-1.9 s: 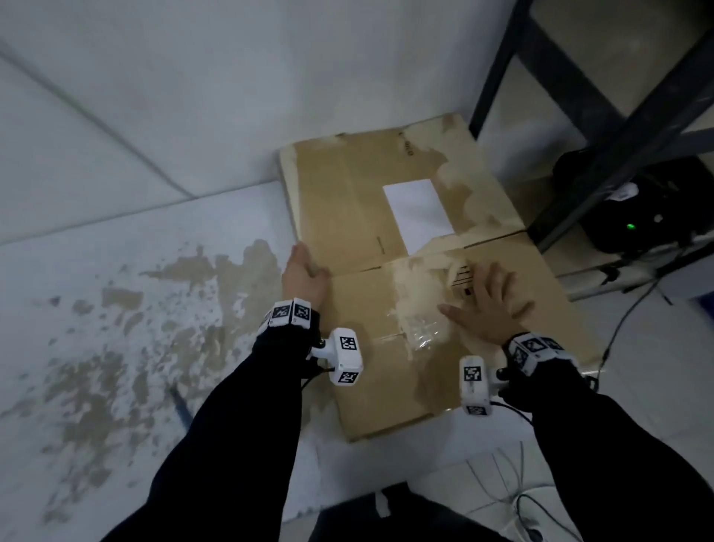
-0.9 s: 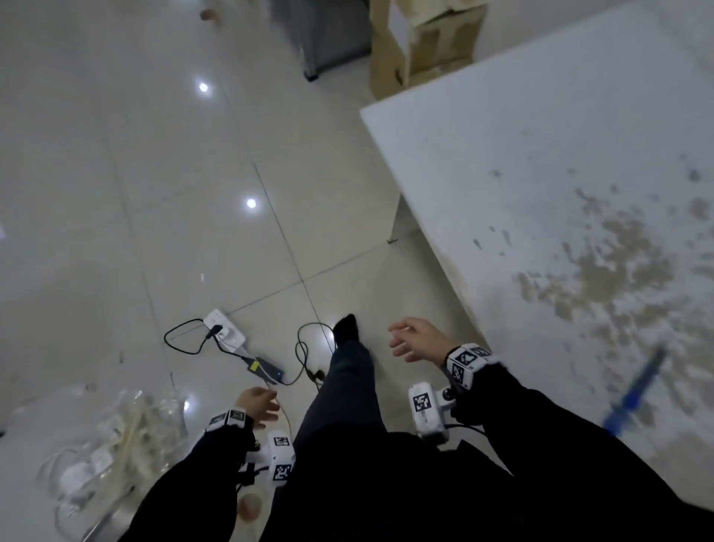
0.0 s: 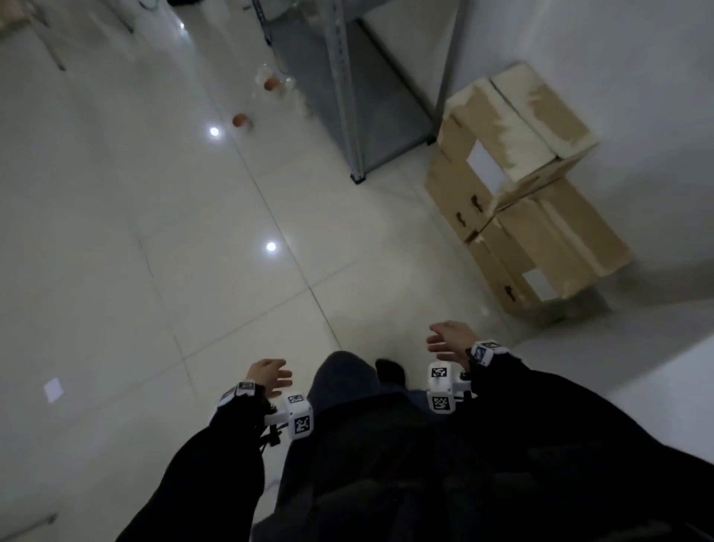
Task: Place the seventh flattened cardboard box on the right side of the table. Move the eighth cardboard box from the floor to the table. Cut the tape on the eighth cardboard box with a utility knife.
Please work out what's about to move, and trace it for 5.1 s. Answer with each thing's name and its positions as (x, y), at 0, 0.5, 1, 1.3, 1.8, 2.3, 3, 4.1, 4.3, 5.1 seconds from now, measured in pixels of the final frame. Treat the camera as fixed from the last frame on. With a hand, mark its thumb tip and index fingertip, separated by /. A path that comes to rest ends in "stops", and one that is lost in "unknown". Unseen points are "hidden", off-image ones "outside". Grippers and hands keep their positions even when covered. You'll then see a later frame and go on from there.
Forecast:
cardboard box with torn pale patches: (513, 136) (513, 136) (517, 129) (515, 138) (525, 115) (630, 195) outside outside outside outside
left hand: (285, 364)/(289, 366) (311, 171)/(315, 178) (485, 87)/(466, 96) (495, 93)/(482, 100) (500, 43)/(490, 55) (621, 53)/(606, 81) outside outside outside outside
right hand: (432, 328)/(430, 332) (457, 250)/(453, 257) (553, 158)/(552, 184) (557, 146)/(545, 176) (580, 145)/(567, 169) outside outside outside outside outside

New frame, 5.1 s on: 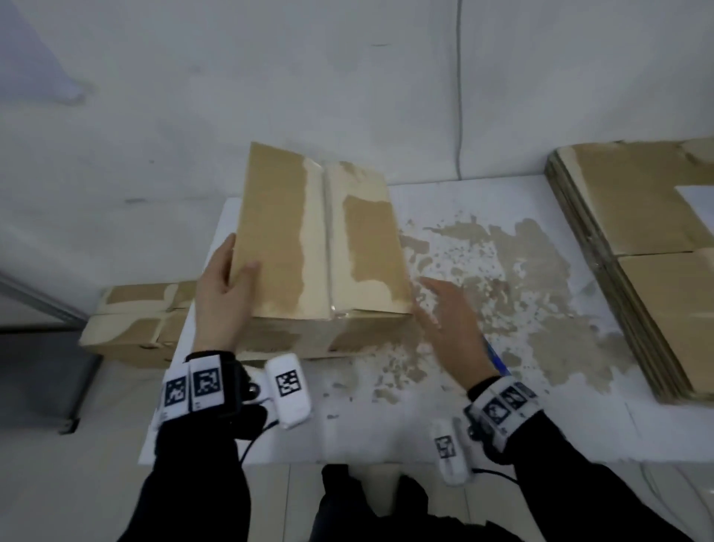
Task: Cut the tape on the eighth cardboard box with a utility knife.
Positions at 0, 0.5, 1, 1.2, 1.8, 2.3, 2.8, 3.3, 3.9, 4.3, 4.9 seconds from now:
cardboard box with torn pale patches: (321, 246) (301, 270) (283, 269) (273, 266) (271, 265) (289, 269) stops
blue utility knife: (494, 359) (443, 285) (279, 192) (276, 191) (282, 224) (304, 307) (318, 332) (306, 301) (326, 347) (324, 338) (322, 337)
left hand: (250, 259)/(235, 230) (229, 305)/(216, 286) (254, 279)/(249, 237) (252, 277)/(248, 235) (250, 278)/(247, 236) (257, 281)/(249, 237) (280, 295)/(302, 282) (289, 273)/(297, 266) (307, 306)/(312, 305) (309, 297)/(306, 298) (306, 293)/(304, 292)
right hand: (414, 305)/(420, 283) (442, 296)/(452, 298) (297, 200)/(293, 198) (291, 199)/(288, 199) (293, 221)/(296, 223) (323, 318)/(316, 311) (336, 343)/(323, 335) (317, 308)/(316, 301) (342, 363)/(333, 355) (336, 353)/(329, 346) (341, 347)/(332, 345)

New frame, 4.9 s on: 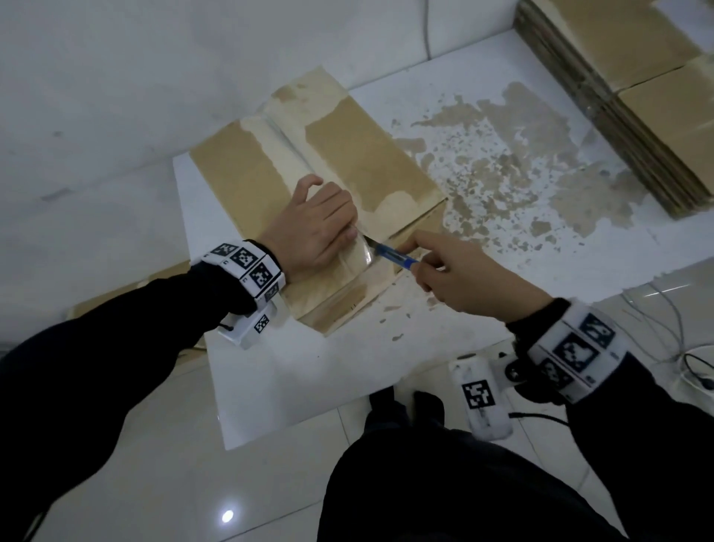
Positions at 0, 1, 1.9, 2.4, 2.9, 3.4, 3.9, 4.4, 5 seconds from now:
cardboard box with torn pale patches: (320, 196) (334, 198) (345, 202) (347, 196) (363, 211) (326, 229) (332, 222) (347, 205) (338, 204)
blue utility knife: (393, 255) (405, 273) (435, 274) (433, 238) (498, 123) (439, 216) (457, 220) (523, 206) (486, 214)
left hand: (351, 218)/(342, 221) (358, 222)/(347, 225) (353, 223)/(362, 231) (373, 209)/(354, 224) (278, 229)/(270, 227) (385, 269)/(365, 212) (392, 283)/(381, 222) (391, 237)/(374, 167) (353, 192)/(359, 206)
right hand: (415, 259)/(403, 260) (426, 277)/(414, 281) (444, 283)/(422, 262) (458, 248)/(421, 231) (511, 147)/(502, 156) (458, 232)/(448, 233) (478, 214)/(450, 220) (551, 211)/(529, 198) (501, 221)/(481, 211)

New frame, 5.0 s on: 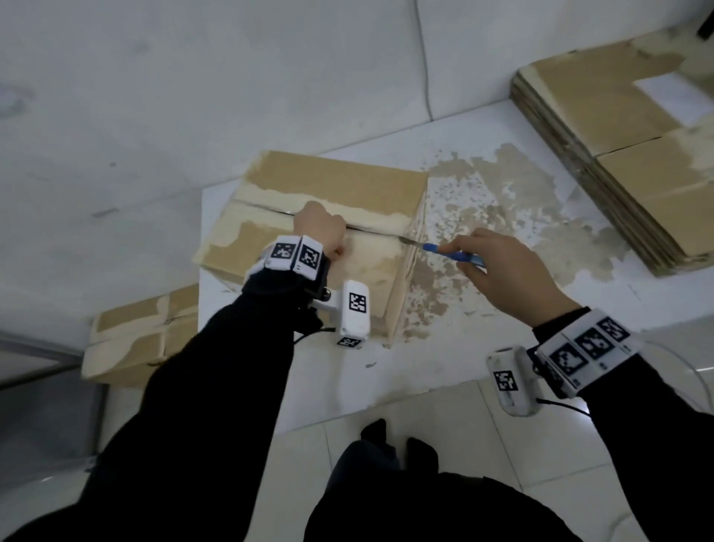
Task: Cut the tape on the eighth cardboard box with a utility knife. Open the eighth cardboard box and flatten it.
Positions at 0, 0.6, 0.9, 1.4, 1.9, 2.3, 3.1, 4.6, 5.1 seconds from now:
cardboard box with torn pale patches: (320, 235) (321, 233) (319, 232) (323, 248) (317, 226) (311, 225) (300, 239) (289, 211) (285, 231)
blue utility knife: (446, 253) (438, 237) (521, 250) (504, 276) (489, 297) stops
left hand: (334, 225)/(339, 238) (349, 208)/(337, 219) (341, 197)/(339, 215) (288, 248)/(290, 254) (306, 310)/(310, 276) (307, 309)/(303, 273) (212, 241)/(207, 209) (225, 166)/(212, 142) (367, 202)/(286, 163)
right hand: (458, 259)/(442, 250) (458, 250)/(442, 242) (534, 269)/(521, 247) (402, 264)/(396, 262) (378, 164)/(388, 120) (317, 227)/(338, 225) (398, 256)/(403, 246) (298, 207)/(308, 146) (425, 241)/(404, 223)

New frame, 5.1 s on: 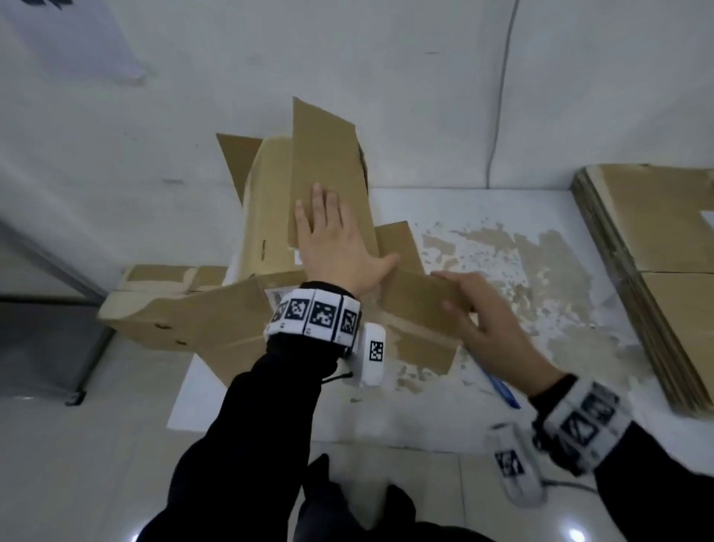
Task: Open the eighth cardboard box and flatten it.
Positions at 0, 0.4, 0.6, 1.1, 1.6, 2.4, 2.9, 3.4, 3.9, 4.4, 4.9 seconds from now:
cardboard box with torn pale patches: (318, 251) (308, 265) (301, 270) (312, 245) (318, 272) (309, 274) (318, 272) (315, 277) (336, 271) (680, 263) outside
left hand: (400, 249)/(339, 193) (359, 310)/(331, 234) (343, 333)/(326, 258) (359, 288)/(339, 227) (364, 305)/(365, 243) (279, 303)/(279, 281) (334, 263)/(338, 242) (264, 276)/(249, 264) (253, 244)/(251, 249) (524, 219)/(516, 222) (633, 248)/(619, 249)
right hand: (443, 302)/(428, 279) (370, 228)/(402, 190) (364, 221)/(377, 224) (409, 240)/(411, 215) (409, 328)/(417, 309) (367, 326)/(385, 310) (334, 264)/(345, 245) (415, 294)/(437, 285) (454, 272)/(458, 274) outside outside

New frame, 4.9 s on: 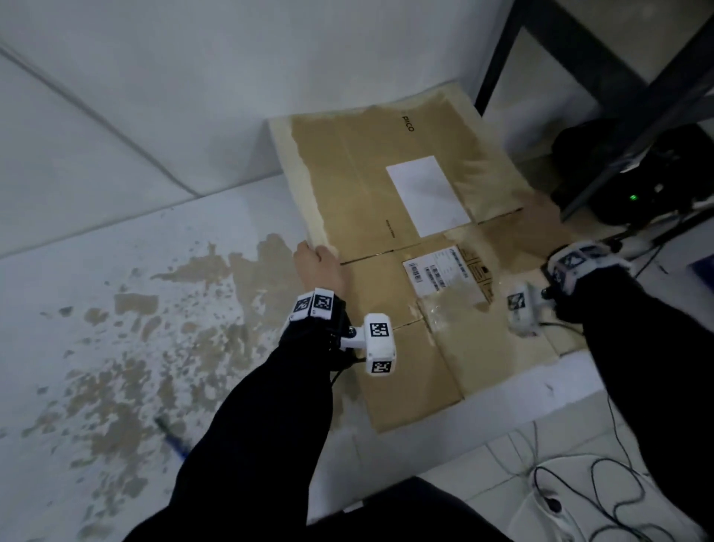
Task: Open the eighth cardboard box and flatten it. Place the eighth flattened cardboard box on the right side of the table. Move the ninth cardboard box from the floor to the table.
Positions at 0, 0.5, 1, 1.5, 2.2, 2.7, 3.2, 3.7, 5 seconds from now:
cardboard box with torn pale patches: (424, 246) (441, 239) (339, 299) stops
left hand: (315, 251)/(315, 249) (365, 251)/(323, 225) (195, 539)/outside outside outside outside outside outside outside
right hand: (503, 223)/(516, 196) (434, 269)/(466, 226) (251, 419)/(258, 438) outside outside outside (15, 390)/(47, 387) (34, 382)/(73, 379) outside

